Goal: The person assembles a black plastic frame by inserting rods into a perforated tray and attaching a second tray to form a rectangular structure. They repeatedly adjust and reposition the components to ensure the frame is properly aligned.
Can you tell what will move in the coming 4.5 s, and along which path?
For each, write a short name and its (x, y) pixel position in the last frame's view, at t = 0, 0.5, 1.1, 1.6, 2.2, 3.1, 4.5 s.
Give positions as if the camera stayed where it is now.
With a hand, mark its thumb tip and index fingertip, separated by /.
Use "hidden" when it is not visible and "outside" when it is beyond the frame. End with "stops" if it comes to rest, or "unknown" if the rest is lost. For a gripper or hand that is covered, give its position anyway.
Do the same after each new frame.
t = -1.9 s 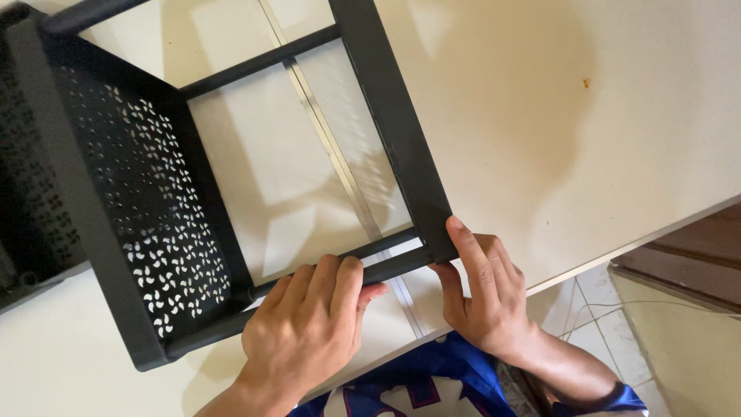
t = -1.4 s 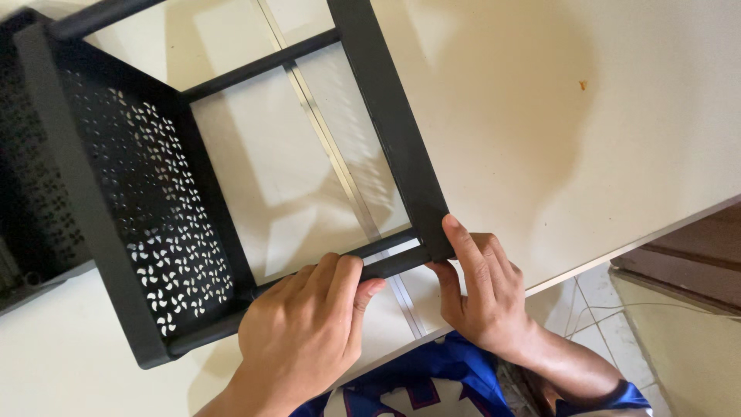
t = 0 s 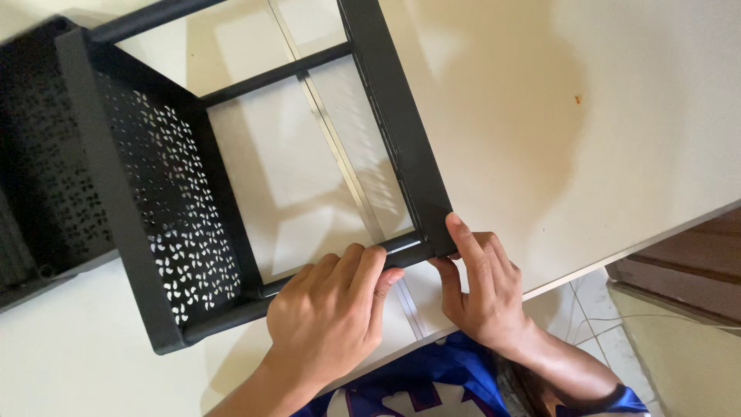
black plastic rack frame of two trays joined by rods: (261, 162) (274, 162) (303, 148) (287, 168) (176, 293) (62, 407) outside
left hand: (397, 269)/(372, 266) (311, 309)/(282, 298) (257, 327)/(206, 314) (225, 357)/(167, 336) outside outside outside
right hand: (444, 253)/(460, 217) (445, 257)/(470, 216) (451, 249)/(459, 234) (464, 241)/(471, 217) (462, 296)/(542, 158) outside/(419, 295) outside

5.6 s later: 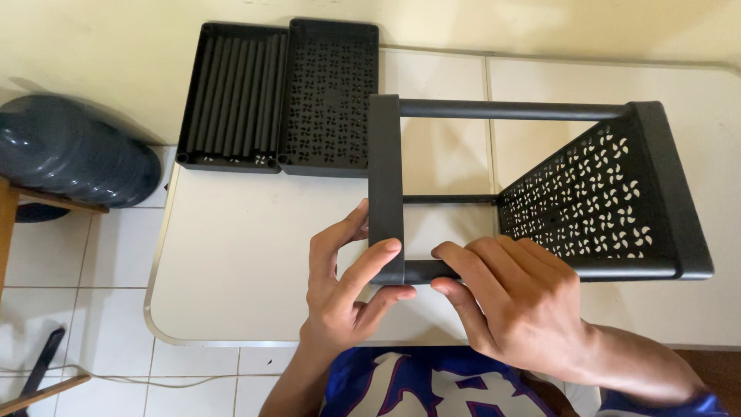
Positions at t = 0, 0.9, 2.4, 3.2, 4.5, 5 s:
right hand: (437, 280)/(449, 252) (447, 274)/(473, 268) (441, 275)/(464, 254) (438, 281)/(461, 257) (441, 278)/(458, 264) (445, 273)/(466, 243)

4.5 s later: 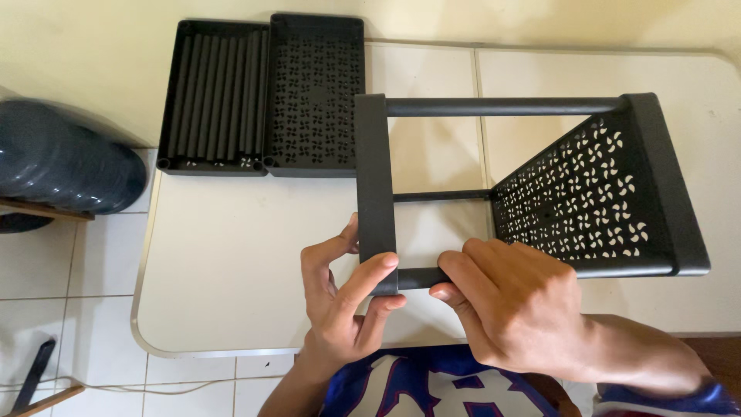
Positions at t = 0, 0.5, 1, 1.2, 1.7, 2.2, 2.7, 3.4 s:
black plastic rack frame of two trays joined by rods: (515, 193) (514, 194) (516, 196) (520, 197) (543, 194) (514, 193) stops
left hand: (407, 292)/(389, 255) (407, 290)/(387, 253) (407, 290)/(389, 256) (404, 287)/(388, 253) (432, 292)/(426, 264) (574, 286)/(582, 245) (601, 266)/(557, 239) (586, 270)/(552, 256)
right hand: (436, 286)/(453, 270) (440, 281)/(461, 250) (439, 282)/(469, 270) (441, 282)/(469, 277) (500, 281)/(521, 252) (618, 264)/(687, 241) (611, 257)/(675, 237) (611, 260)/(670, 239)

